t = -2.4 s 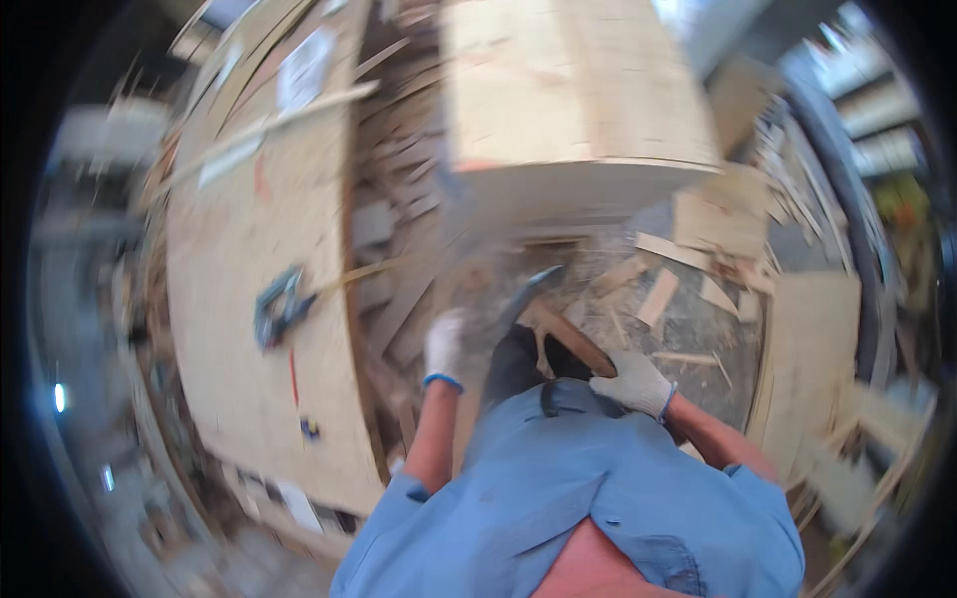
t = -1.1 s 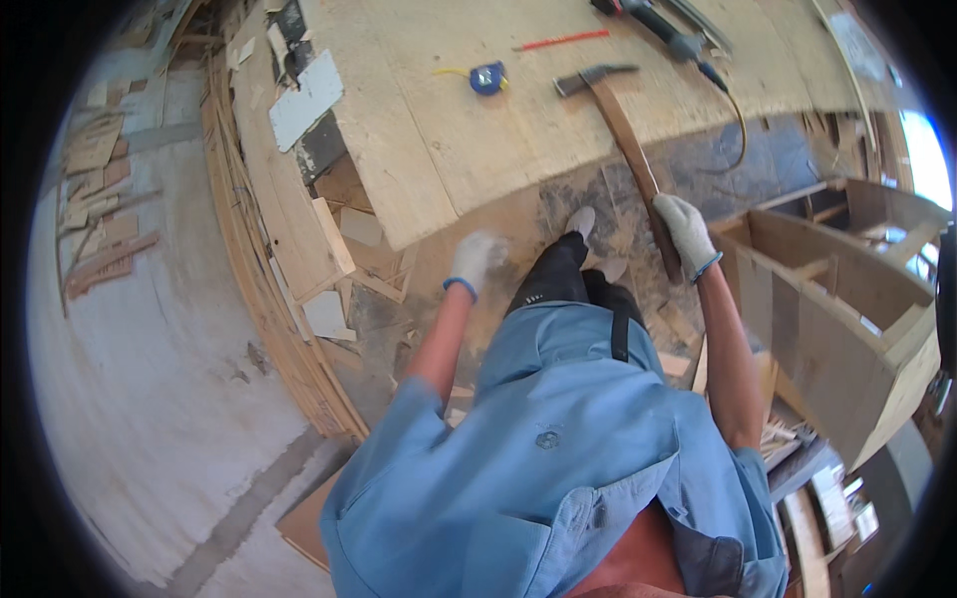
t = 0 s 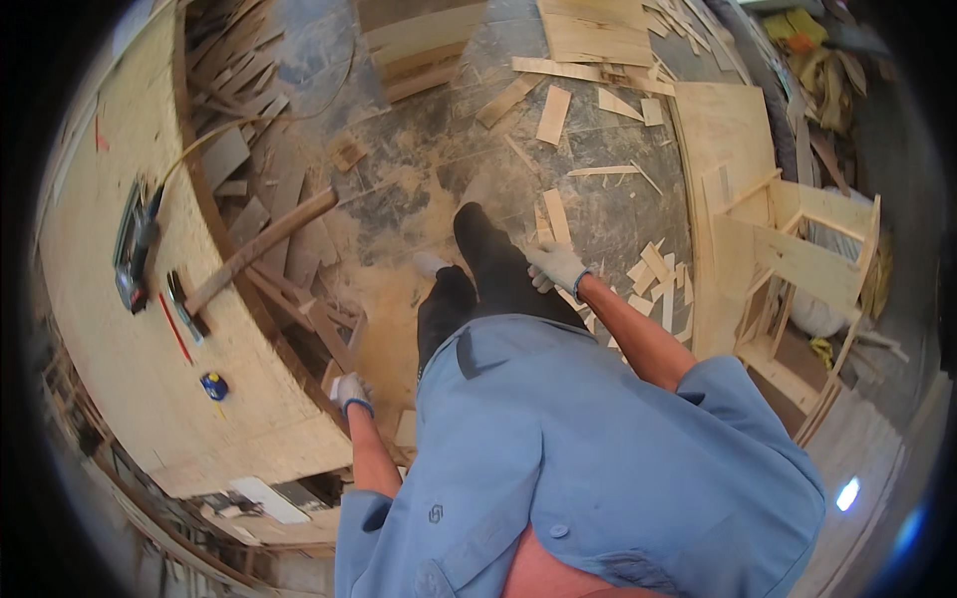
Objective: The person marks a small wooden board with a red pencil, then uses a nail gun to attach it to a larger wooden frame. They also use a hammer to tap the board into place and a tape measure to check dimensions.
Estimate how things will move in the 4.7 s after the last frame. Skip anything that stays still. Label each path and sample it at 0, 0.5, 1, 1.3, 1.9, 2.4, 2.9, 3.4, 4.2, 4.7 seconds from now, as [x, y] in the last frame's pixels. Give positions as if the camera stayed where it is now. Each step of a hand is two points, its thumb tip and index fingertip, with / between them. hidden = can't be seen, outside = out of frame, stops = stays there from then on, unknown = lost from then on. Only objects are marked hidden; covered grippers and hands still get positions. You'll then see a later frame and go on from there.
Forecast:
blue tape measure: [214, 386] [214, 386] [214, 386] [214, 386] [214, 386] [214, 386] [214, 386] [214, 386] [338, 289] [458, 216]
left hand: [353, 373]/[352, 370] [391, 267]/[390, 262] [415, 195]/[417, 193] [444, 166]/[441, 167] [561, 163]/[550, 175] [583, 162]/[571, 171] [537, 107]/[539, 115] [408, 150]/[403, 147] [217, 383]/[220, 386] [434, 211]/[435, 198]
right hand: [529, 251]/[528, 254] [572, 233]/[567, 237] [583, 176]/[579, 181] [582, 173]/[578, 183] [605, 150]/[601, 154] [656, 174]/[650, 176] [650, 146]/[650, 149] [625, 156]/[623, 162] [546, 119]/[546, 134] [539, 197]/[532, 189]

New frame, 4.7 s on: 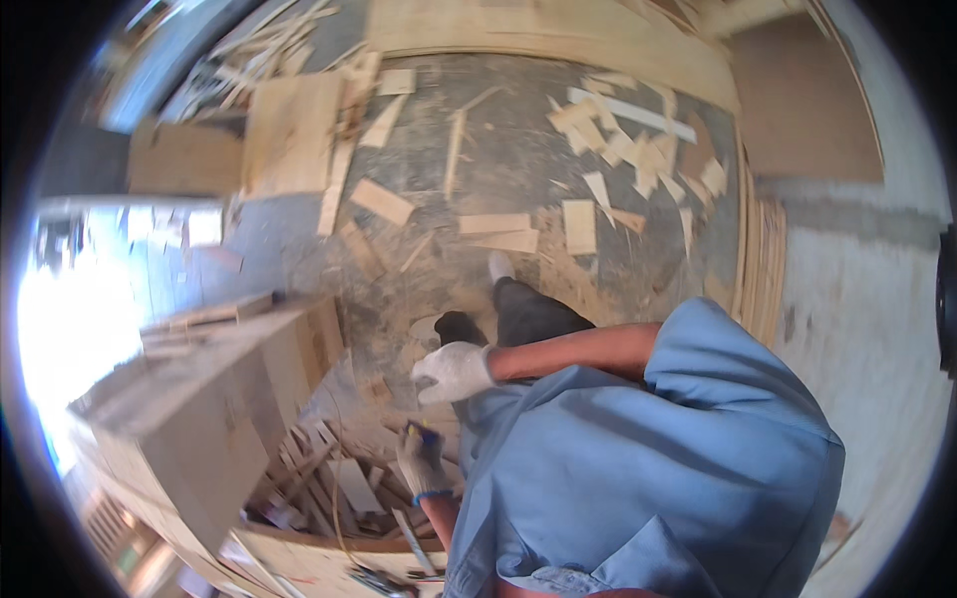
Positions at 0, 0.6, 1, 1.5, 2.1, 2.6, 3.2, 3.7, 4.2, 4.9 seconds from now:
blue tape measure: [428, 441] [570, 277] [617, 276] [660, 299] [655, 227] [631, 199] [650, 153] [694, 152] [698, 178] [618, 241]
small rectangular plywood board: [573, 115] [573, 115] [573, 115] [573, 115] [573, 115] [579, 116] [601, 77] [614, 41] [588, 70] [373, 361]
left hand: [425, 431]/[417, 420] [521, 298]/[527, 291] [545, 281]/[547, 278] [559, 146]/[559, 150] [538, 159]/[534, 163] [546, 130]/[549, 134] [563, 95]/[560, 97] [561, 81]/[559, 81] [519, 158]/[521, 154] [434, 396]/[414, 381]
right hand: [424, 399]/[420, 381] [516, 296]/[512, 283] [578, 292]/[573, 277] [630, 313]/[627, 309] [641, 245]/[639, 250] [621, 212]/[620, 217] [639, 168]/[640, 173] [682, 166]/[682, 165] [684, 188]/[678, 178] [600, 235]/[594, 236]

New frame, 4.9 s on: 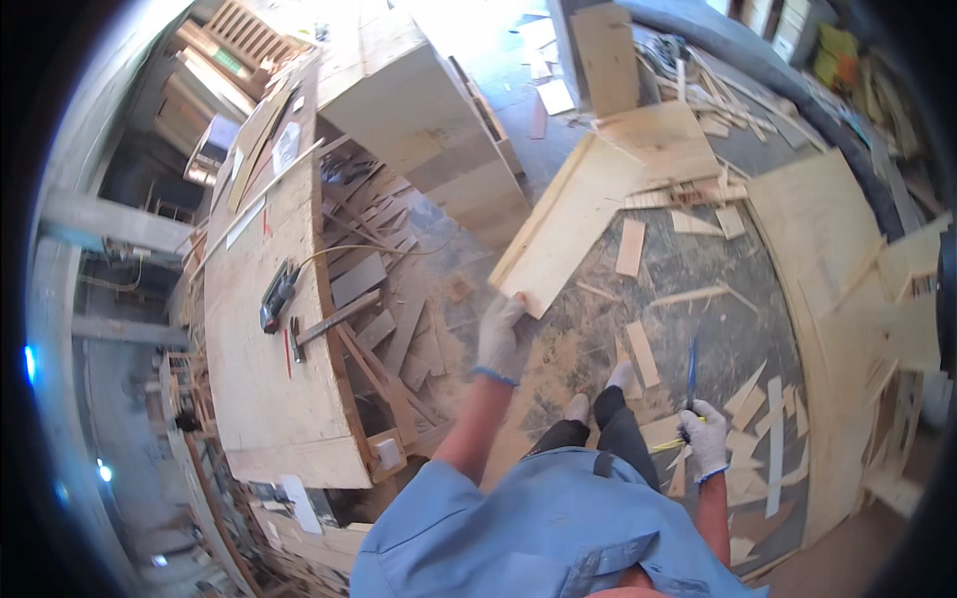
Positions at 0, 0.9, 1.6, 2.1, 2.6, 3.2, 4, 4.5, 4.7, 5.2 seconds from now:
blue tape measure: [689, 425] hidden [318, 394] stops
small rectangular plywood board: [565, 221] [278, 369] [338, 162] [380, 19] [396, 40] [391, 19] [390, 21] [390, 22] [391, 24] [390, 33]
left hand: [522, 297]/[527, 282] [320, 430]/[321, 419] [355, 253]/[359, 242] [396, 83]/[409, 82] [423, 104]/[386, 107] [440, 72]/[401, 86] [434, 75]/[394, 71] [429, 76]/[391, 72] [429, 78]/[390, 75] [431, 81]/[391, 87]
right hand: [685, 413]/[682, 410] [336, 408]/[331, 400] [381, 159]/[372, 154] [416, 27]/[415, 29] [441, 12]/[433, 12] [420, 15]/[406, 13] stops

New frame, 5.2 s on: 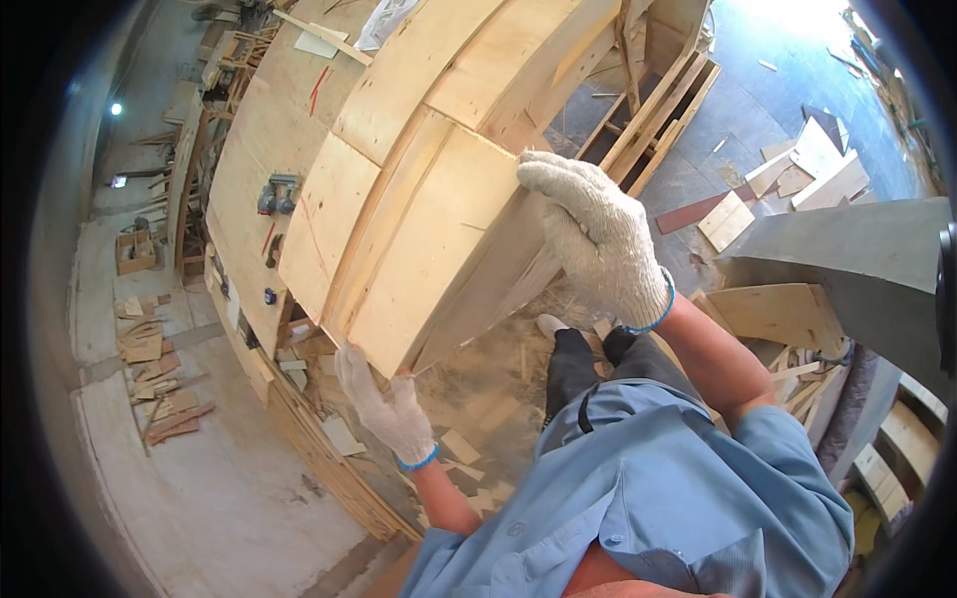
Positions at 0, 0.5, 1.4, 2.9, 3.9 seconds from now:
small rectangular plywood board: [429, 239] [434, 239] [434, 239] [406, 282] [406, 282]
left hand: [401, 371]/[353, 347] [396, 376]/[349, 352] [397, 375]/[353, 348] [364, 382]/[329, 357] [286, 283]/[284, 282]
right hand: [558, 206]/[531, 174] [550, 213]/[529, 179] [560, 203]/[532, 173] [659, 156]/[645, 121] [487, 341]/[490, 346]

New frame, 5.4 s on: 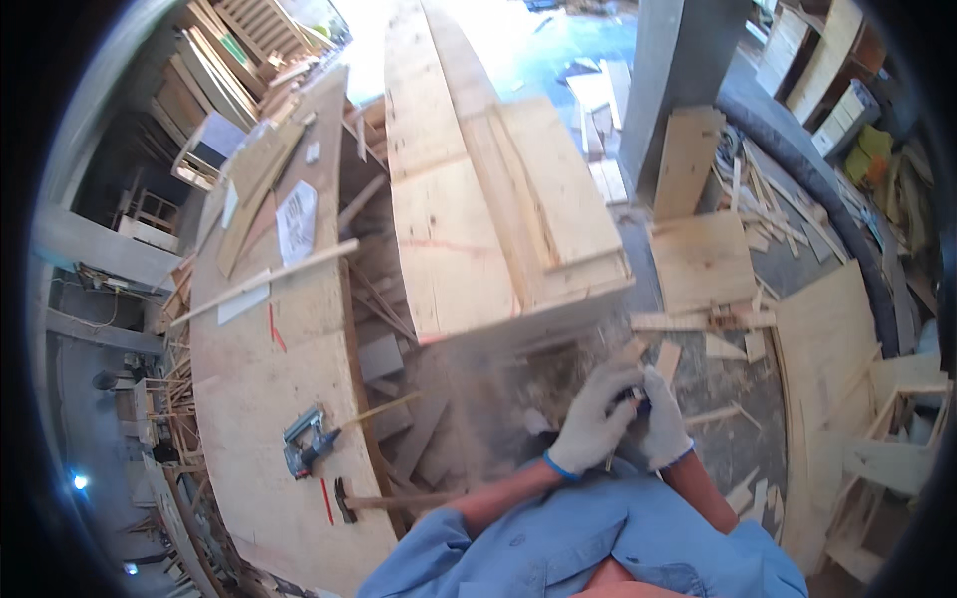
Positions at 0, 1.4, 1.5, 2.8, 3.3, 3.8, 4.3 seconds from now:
blue tape measure: [637, 404] [749, 187] [732, 178] [678, 267] [477, 467] hidden hidden
left hand: [630, 405]/[638, 377] [558, 307]/[555, 257] [568, 310]/[570, 261] [598, 332]/[603, 292] [502, 426]/[519, 407] [371, 533]/[371, 535] [373, 544]/[364, 545]
right hand: [648, 372]/[630, 364] [731, 192]/[718, 171] [721, 183]/[709, 165] [652, 329]/[631, 307] [544, 449]/[527, 429] [432, 467]/[428, 456] [325, 453]/[318, 445]

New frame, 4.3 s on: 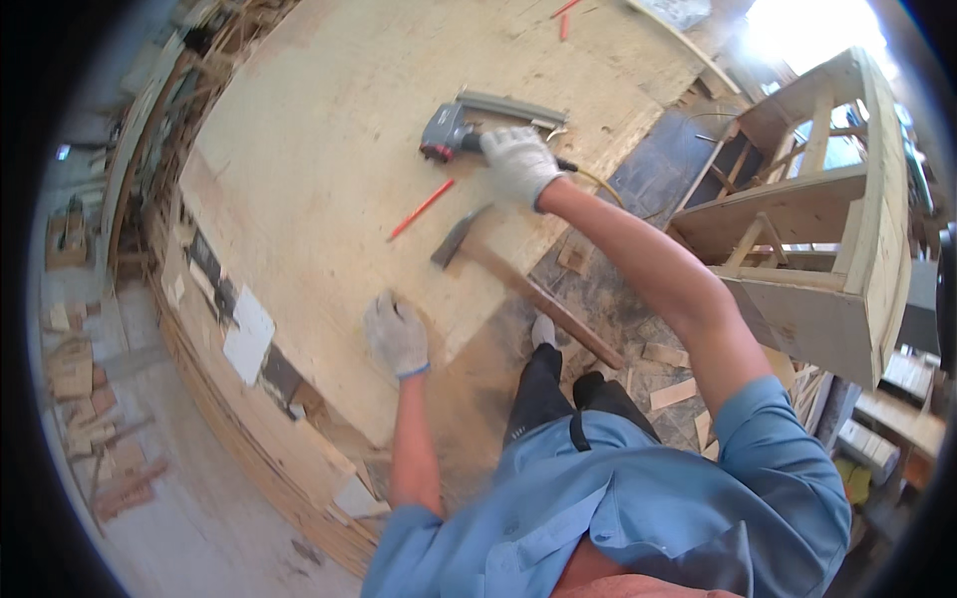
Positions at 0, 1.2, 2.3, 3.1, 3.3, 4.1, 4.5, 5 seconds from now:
small rectangular plywood board: [886, 299] [886, 299] [895, 274] [879, 273] stops
gray pneumatic nail gun: [486, 135] [809, 436] [890, 328] [890, 267] [890, 263] [882, 279] [886, 265] [886, 272]
left hand: [400, 300]/[383, 292] [880, 385]/[900, 362] [881, 313]/[894, 286] [878, 325]/[890, 295] stops
right hand: [492, 161]/[492, 145] [792, 449]/[790, 436] [878, 338]/[879, 321] [881, 297]/[879, 262] [881, 296]/[879, 259] [873, 305]/[872, 280] [877, 296]/[876, 260] [878, 305]/[873, 278]

